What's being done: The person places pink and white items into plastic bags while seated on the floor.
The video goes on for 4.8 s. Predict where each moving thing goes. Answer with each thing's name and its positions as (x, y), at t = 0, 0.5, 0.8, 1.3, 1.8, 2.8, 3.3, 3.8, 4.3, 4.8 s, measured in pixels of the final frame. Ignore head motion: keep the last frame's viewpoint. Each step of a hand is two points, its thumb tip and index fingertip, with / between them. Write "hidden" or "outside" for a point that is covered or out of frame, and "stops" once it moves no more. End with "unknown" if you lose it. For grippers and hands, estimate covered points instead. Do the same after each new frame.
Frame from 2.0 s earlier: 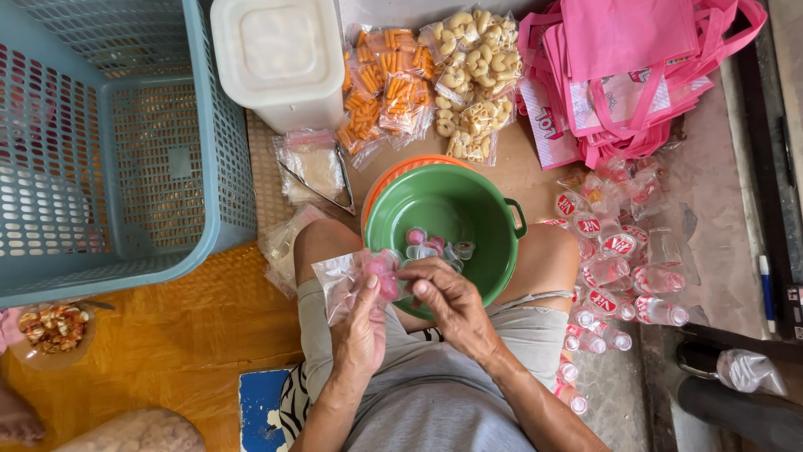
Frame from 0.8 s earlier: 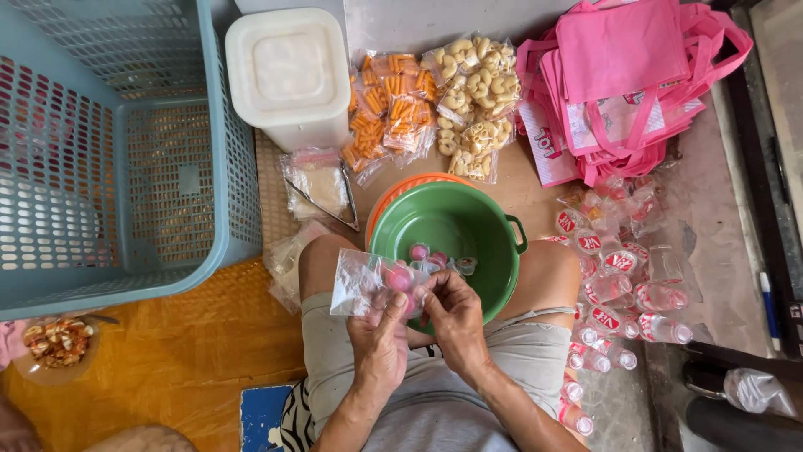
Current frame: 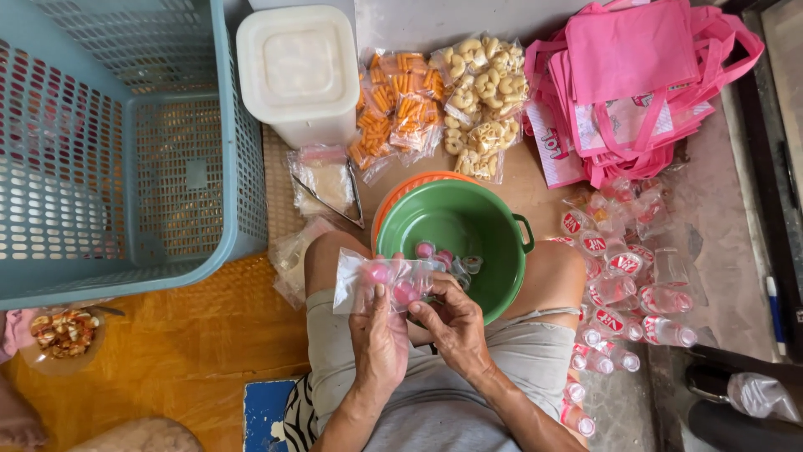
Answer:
clear zip bag with pink jelly cups: (384, 284) (399, 282) (395, 287) (395, 287) (367, 291) (383, 284) (388, 286) (370, 288) (377, 292) (365, 288)
white jelly cup: hidden hidden hidden hidden hidden (466, 285) (441, 287) (440, 287) (412, 286) (378, 279)
left hand: (380, 286)/(384, 258) (380, 287)/(369, 256) (390, 288)/(392, 262) (396, 296)/(381, 258) (368, 298)/(347, 263) (403, 297)/(366, 262) (408, 293)/(380, 268) (390, 288)/(361, 267) (403, 297)/(368, 270) (383, 294)/(353, 265)
right hand: (415, 305)/(414, 287) (427, 297)/(423, 303) (416, 303)/(396, 287) (418, 305)/(407, 294) (457, 272)/(448, 270) (457, 300)/(457, 272) (437, 300)/(445, 286) (439, 302)/(446, 282) (421, 297)/(420, 280) (434, 262)/(426, 249)

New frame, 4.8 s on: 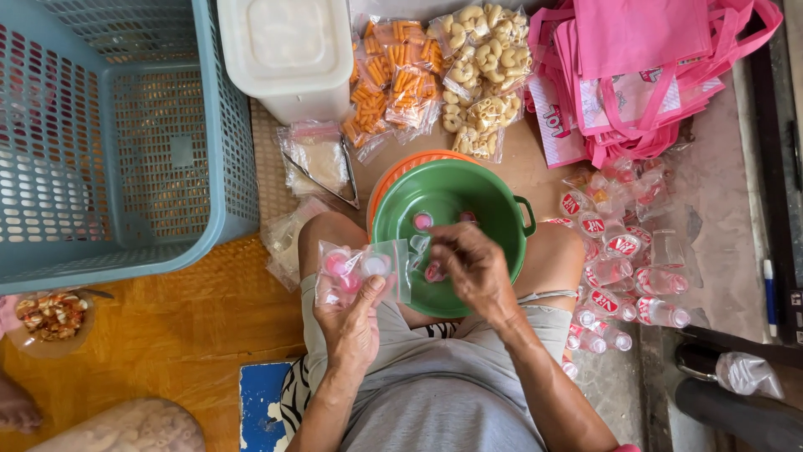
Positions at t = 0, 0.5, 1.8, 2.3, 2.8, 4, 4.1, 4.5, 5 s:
clear zip bag with pink jelly cups: (361, 274) (353, 270) (380, 271) (395, 267) (437, 288) (448, 279) (449, 280) stops
white jelly cup: (375, 265) (367, 262) (385, 262) (397, 255) hidden hidden hidden hidden hidden
white jelly cup: (419, 245) (418, 245) (414, 282) (408, 280) hidden hidden hidden hidden hidden
left hand: (380, 280)/(348, 250) (370, 276)/(338, 250) (394, 274)/(362, 250) (389, 276)/(384, 240) (413, 302)/(415, 253) (436, 266)/(438, 280) (441, 269)/(442, 282) (440, 272)/(442, 285) (467, 300)/(447, 263)
right hand: (434, 248)/(426, 234) (421, 258)/(417, 259) (435, 285)/(422, 269) (428, 278)/(426, 296) (465, 271)/(457, 269) (464, 265)/(475, 247) (459, 265)/(472, 248) (452, 269)/(465, 256) (467, 284)/(483, 271)

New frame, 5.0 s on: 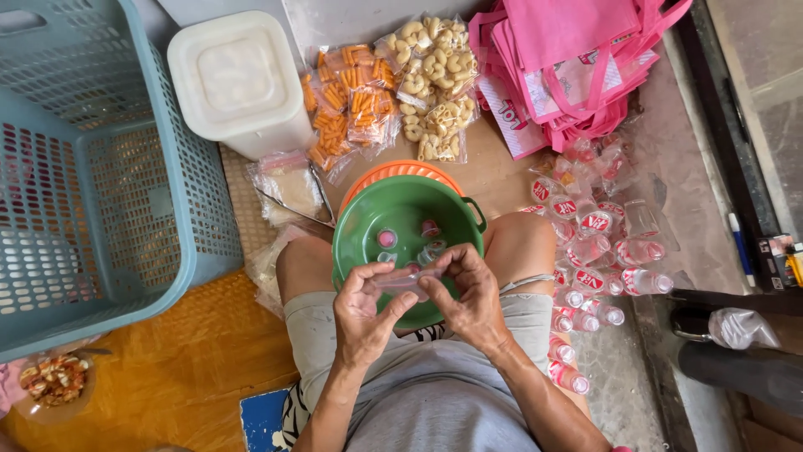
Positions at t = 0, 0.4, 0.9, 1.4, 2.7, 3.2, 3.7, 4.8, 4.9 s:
clear zip bag with pink jelly cups: (404, 286) (441, 293) (451, 302) (445, 293) hidden hidden hidden hidden hidden
clear zip bag: hidden hidden hidden hidden (274, 262) (279, 273) (235, 291) (305, 273) (304, 273)
left hand: (418, 296)/(397, 265) (425, 299)/(403, 265) (415, 302)/(402, 278) (436, 303)/(443, 281) (260, 267)/(251, 262) (264, 268)/(265, 271) (222, 296)/(224, 287) (353, 288)/(335, 278) (350, 288)/(326, 259)
right hand: (419, 282)/(433, 267) (452, 287)/(473, 287) (470, 291)/(494, 295) (477, 273)/(492, 270) (501, 239)/(531, 215) (493, 240)/(528, 216) (485, 233)/(516, 212) (392, 246)/(389, 236) (390, 260)/(378, 254)

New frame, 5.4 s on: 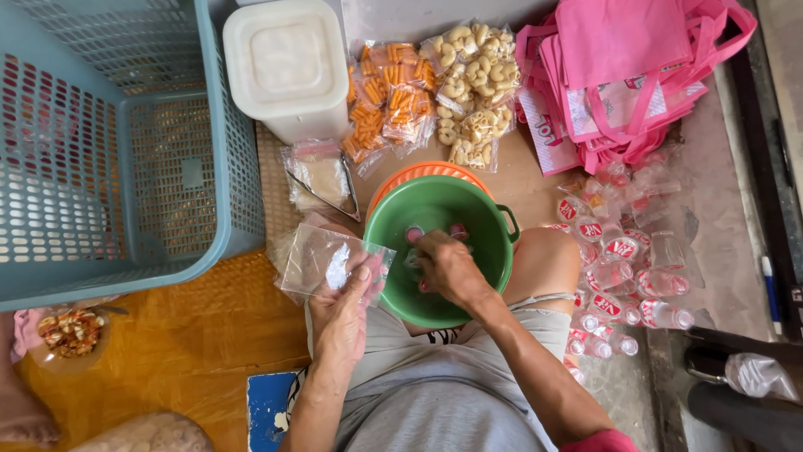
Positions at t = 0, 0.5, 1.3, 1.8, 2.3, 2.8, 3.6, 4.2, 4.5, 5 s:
clear zip bag: (335, 265) (361, 272) (349, 266) (346, 269) (361, 273) (369, 277) (371, 276) (381, 276) (373, 276) (382, 279)
white jelly cup: (414, 259) (408, 278) (380, 266) (375, 265) (386, 269) (392, 267) (390, 263) (394, 265) (385, 265) (387, 272)
white jelly cup: hidden (452, 261) (446, 255) (443, 252) (401, 281) (402, 283) (399, 278) (413, 281) (398, 279) (398, 291)
left hand: (367, 270)/(365, 253) (384, 268)/(387, 268) (383, 278)/(373, 247) (378, 277)/(365, 246) (399, 282)/(388, 249) (403, 285)/(401, 252) (403, 286)/(392, 256) (397, 281)/(375, 256) (385, 275)/(366, 252) (395, 277)/(379, 250)
right hand: (419, 262)/(419, 258) (420, 293)/(417, 298) (424, 253)/(422, 252) (454, 267)/(446, 271) (422, 305)/(415, 306) (414, 293)/(415, 288) (403, 295)/(403, 273) (407, 290)/(406, 269) (403, 285)/(391, 279) (416, 287)/(401, 275)

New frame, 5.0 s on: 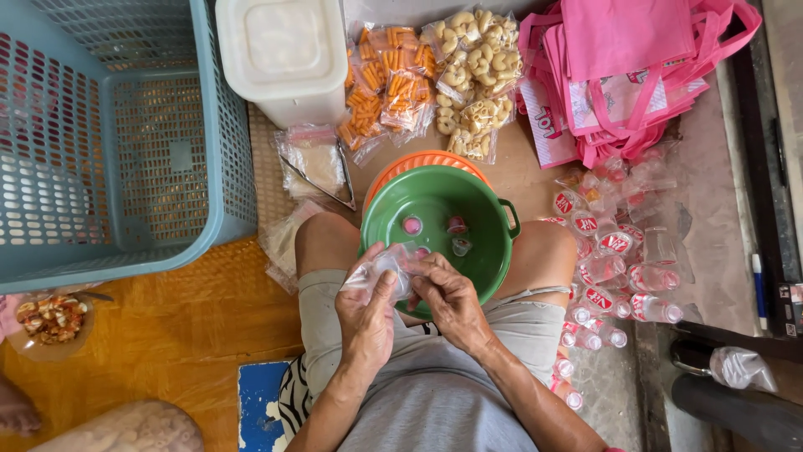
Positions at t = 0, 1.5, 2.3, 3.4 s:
clear zip bag: (381, 272) (398, 281) (392, 284) (373, 285)
white jelly cup: (385, 265) (388, 271) (384, 274) (350, 281)
white jelly cup: (399, 285) (400, 292) (386, 297) (370, 296)
left hand: (394, 270)/(378, 242) (366, 271)/(375, 247) (388, 282)/(381, 259) (356, 282)/(356, 257)
right hand: (416, 281)/(401, 268) (420, 283)/(407, 273) (411, 302)/(393, 292) (404, 292)/(395, 292)

